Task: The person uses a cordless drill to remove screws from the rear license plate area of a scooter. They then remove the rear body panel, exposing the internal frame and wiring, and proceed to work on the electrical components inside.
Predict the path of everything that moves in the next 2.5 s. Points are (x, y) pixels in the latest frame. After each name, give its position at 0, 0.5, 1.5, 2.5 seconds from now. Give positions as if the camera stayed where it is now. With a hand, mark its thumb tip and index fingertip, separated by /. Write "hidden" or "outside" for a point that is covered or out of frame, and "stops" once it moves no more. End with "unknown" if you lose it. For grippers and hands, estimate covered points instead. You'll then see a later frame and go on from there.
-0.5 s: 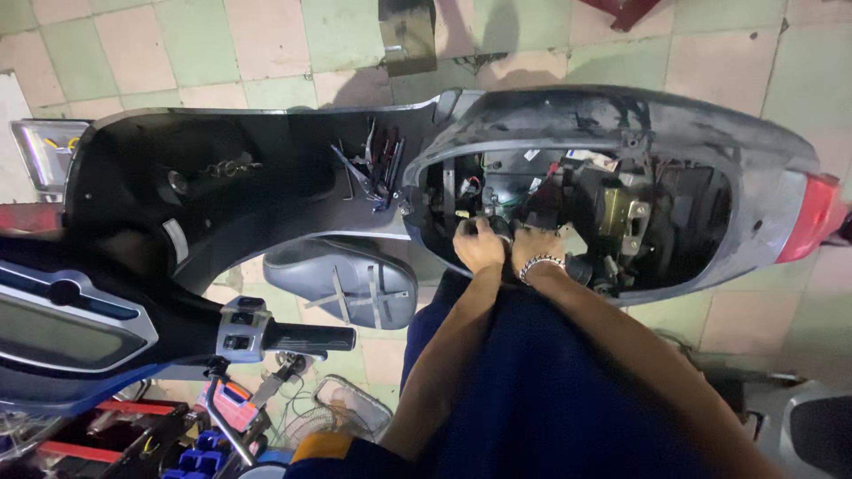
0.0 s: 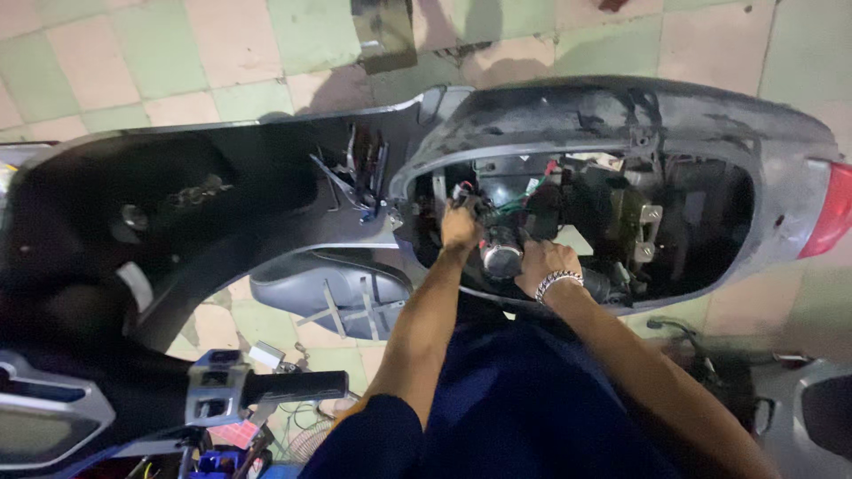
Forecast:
cordless drill: (513, 258) (515, 253) (549, 268) (576, 258)
left hand: (480, 217)/(478, 201) (488, 207)/(485, 196) (490, 208)/(489, 207) (501, 197)/(495, 185)
right hand: (518, 277)/(530, 245) (526, 271)/(537, 253) (554, 289)/(568, 267) (564, 273)/(586, 253)

